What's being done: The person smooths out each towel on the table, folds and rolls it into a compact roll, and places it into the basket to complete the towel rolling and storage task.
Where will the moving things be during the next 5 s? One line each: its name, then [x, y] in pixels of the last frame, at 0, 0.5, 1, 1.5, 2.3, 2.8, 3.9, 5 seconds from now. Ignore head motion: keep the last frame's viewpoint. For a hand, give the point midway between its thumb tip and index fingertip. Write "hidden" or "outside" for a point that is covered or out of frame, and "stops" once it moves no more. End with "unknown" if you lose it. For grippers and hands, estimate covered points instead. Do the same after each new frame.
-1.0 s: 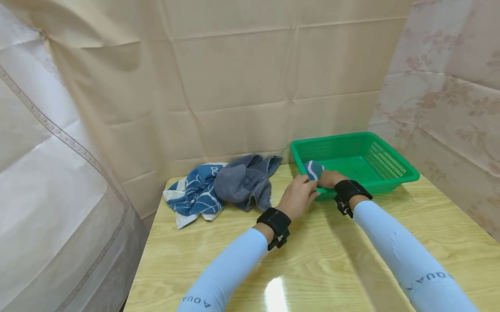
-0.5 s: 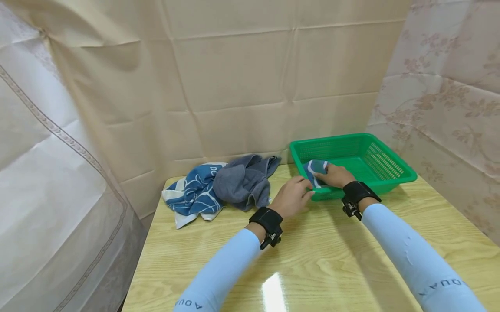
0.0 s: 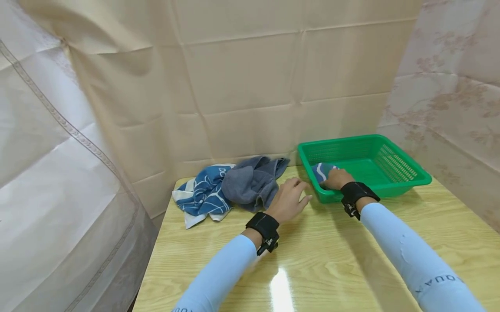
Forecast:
dark gray towel: [252, 183] [252, 183] [253, 186] [258, 196] [265, 220] [266, 230] [269, 251] [269, 242]
left hand: [311, 192] [283, 192] [256, 216] [250, 217] [215, 213] [245, 225] [240, 230] [245, 230]
right hand: [327, 178] [331, 167] [270, 207] [267, 219] [294, 231] [274, 222] [289, 242] [289, 240]

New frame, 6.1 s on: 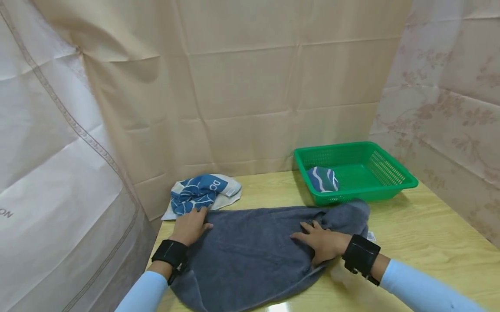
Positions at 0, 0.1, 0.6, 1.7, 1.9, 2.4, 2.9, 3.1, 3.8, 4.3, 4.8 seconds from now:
dark gray towel: [260, 250] [261, 250] [264, 244] [263, 248] [274, 247] [273, 244] [248, 248] [246, 252] [251, 244] [252, 245] [269, 258]
left hand: [210, 220] [209, 215] [206, 218] [204, 184] [221, 198] [236, 230] [206, 201] [213, 212] [219, 233] [215, 235] [214, 234]
right hand: [299, 250] [290, 250] [189, 283] [253, 244] [280, 236] [291, 254] [258, 265] [265, 253] [286, 209] [289, 238] [299, 244]

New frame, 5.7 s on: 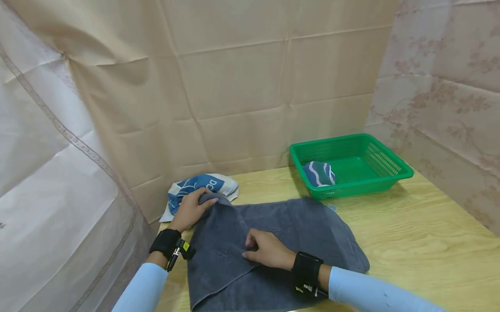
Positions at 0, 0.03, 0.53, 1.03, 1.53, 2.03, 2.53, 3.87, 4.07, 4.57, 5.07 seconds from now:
dark gray towel: [270, 251] [270, 251] [267, 249] [273, 252] [256, 254] [261, 248] [259, 253] [264, 252] [269, 256] [260, 256] [259, 256]
left hand: [217, 200] [218, 200] [215, 199] [243, 219] [224, 215] [251, 193] [251, 222] [267, 199] [266, 213] [256, 221] [253, 223]
right hand: [246, 252] [245, 249] [255, 256] [278, 263] [264, 262] [307, 261] [301, 265] [322, 259] [308, 228] [286, 207] [283, 207]

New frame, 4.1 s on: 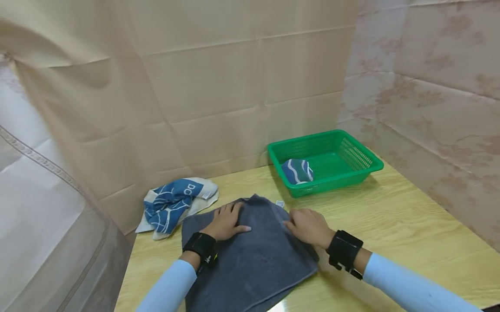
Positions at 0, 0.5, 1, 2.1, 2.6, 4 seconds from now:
dark gray towel: [252, 257] [244, 258] [242, 258] [239, 260] [240, 260] [246, 259]
left hand: [248, 214] [238, 223] [235, 226] [234, 226] [238, 211] [223, 213]
right hand: [289, 226] [267, 206] [264, 206] [289, 251] [287, 262] [311, 278]

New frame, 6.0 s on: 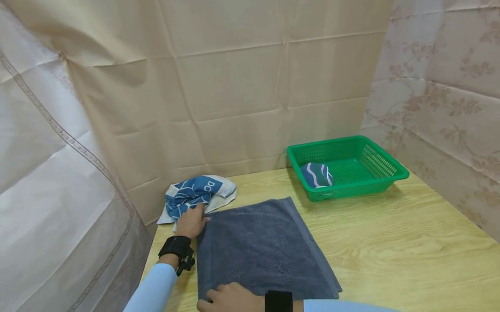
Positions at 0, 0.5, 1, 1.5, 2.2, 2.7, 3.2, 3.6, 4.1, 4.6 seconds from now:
dark gray towel: [262, 252] [265, 242] [278, 249] [256, 251] [263, 243] [268, 252] [268, 253] [267, 254] [264, 255] [263, 257]
left hand: [208, 216] [215, 195] unknown
right hand: outside [234, 295] [301, 286] [271, 287] [282, 276] [301, 289] [275, 209] [270, 197] [269, 205] [270, 209]

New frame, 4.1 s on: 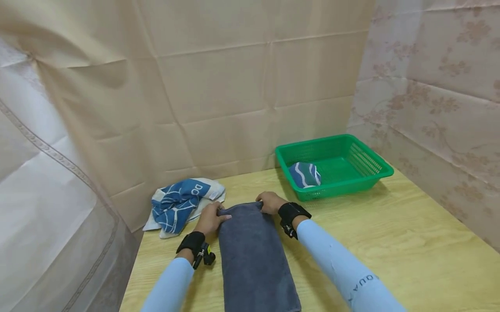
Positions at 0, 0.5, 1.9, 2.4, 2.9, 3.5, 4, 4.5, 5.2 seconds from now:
dark gray towel: [255, 257] [254, 260] [253, 261] [252, 260] [253, 260] [252, 260] [252, 255] [247, 247] [248, 250]
left hand: [229, 214] [224, 217] [226, 222] [221, 226] stops
right hand: [259, 207] [259, 211] [262, 215] [263, 216] [261, 218] [261, 218] [262, 217] [261, 216] [261, 222]

